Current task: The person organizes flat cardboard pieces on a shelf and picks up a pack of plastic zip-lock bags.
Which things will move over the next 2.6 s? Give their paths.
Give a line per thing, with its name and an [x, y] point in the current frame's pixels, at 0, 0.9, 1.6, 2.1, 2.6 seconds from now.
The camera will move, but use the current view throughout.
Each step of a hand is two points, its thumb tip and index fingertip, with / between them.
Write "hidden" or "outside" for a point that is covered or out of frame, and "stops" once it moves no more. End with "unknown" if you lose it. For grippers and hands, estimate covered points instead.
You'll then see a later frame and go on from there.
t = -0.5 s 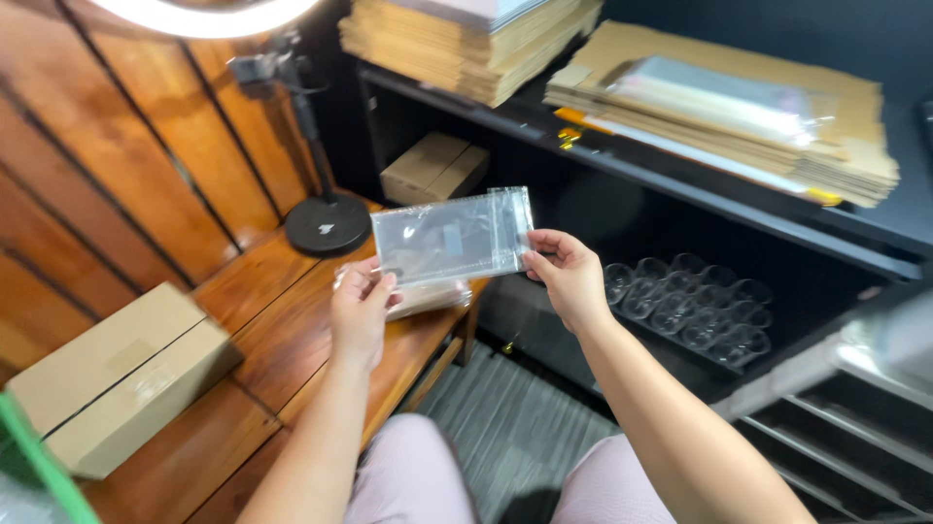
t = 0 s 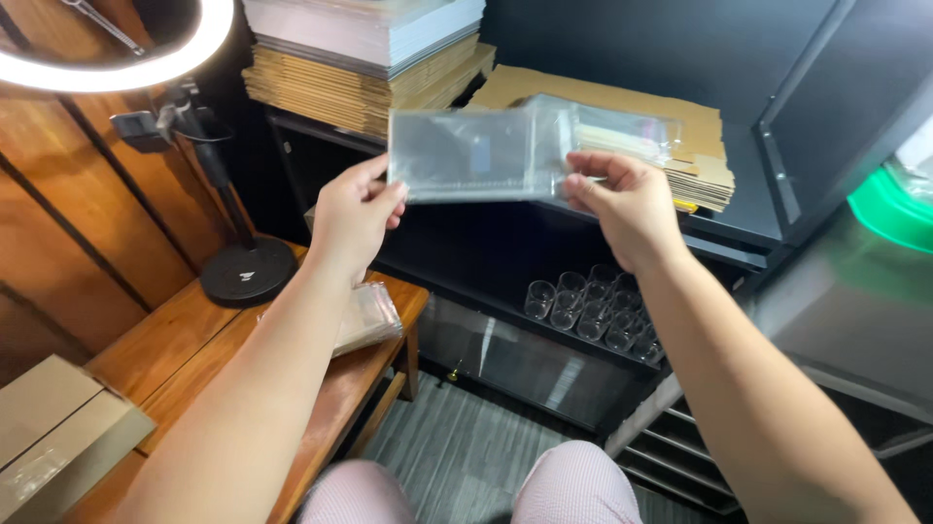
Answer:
bunch of clear plastic bags: [481, 153] [596, 106] [585, 120] stops
left hand: [402, 185]/[392, 157] [522, 96]/[524, 81] [517, 109]/[508, 94] [380, 260]/[379, 251] [284, 363]/[279, 359]
right hand: [567, 177]/[573, 157] [666, 111]/[664, 108] [659, 122]/[663, 118] [533, 211]/[532, 197] [425, 320]/[425, 312]

